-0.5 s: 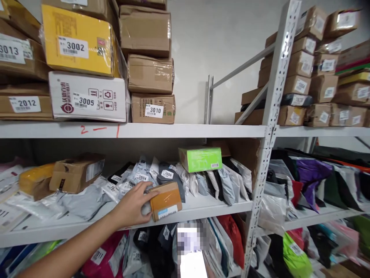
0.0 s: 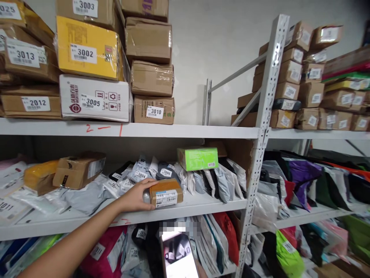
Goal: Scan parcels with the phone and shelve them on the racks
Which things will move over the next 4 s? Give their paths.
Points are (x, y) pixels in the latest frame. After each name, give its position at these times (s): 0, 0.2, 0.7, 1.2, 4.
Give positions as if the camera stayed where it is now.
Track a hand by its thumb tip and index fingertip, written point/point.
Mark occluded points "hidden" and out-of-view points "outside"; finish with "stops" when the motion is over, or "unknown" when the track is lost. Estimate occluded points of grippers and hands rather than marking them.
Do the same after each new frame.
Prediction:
small brown cardboard box: (166, 194) (167, 196) (166, 193) (166, 193) outside
left hand: (153, 209)/(160, 183) (153, 208)/(160, 184) (155, 205)/(160, 183) (155, 205)/(159, 183) outside

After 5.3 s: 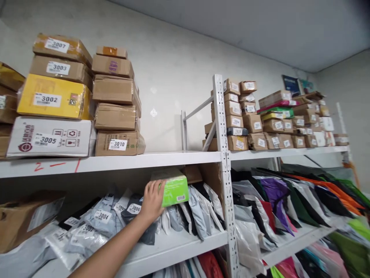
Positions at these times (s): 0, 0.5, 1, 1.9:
green and pale yellow box: (172, 188) (138, 215) (136, 218) (140, 218)
left hand: (162, 203)/(165, 181) (120, 243)/(139, 235) (117, 274)/(132, 265) (123, 268)/(134, 262)

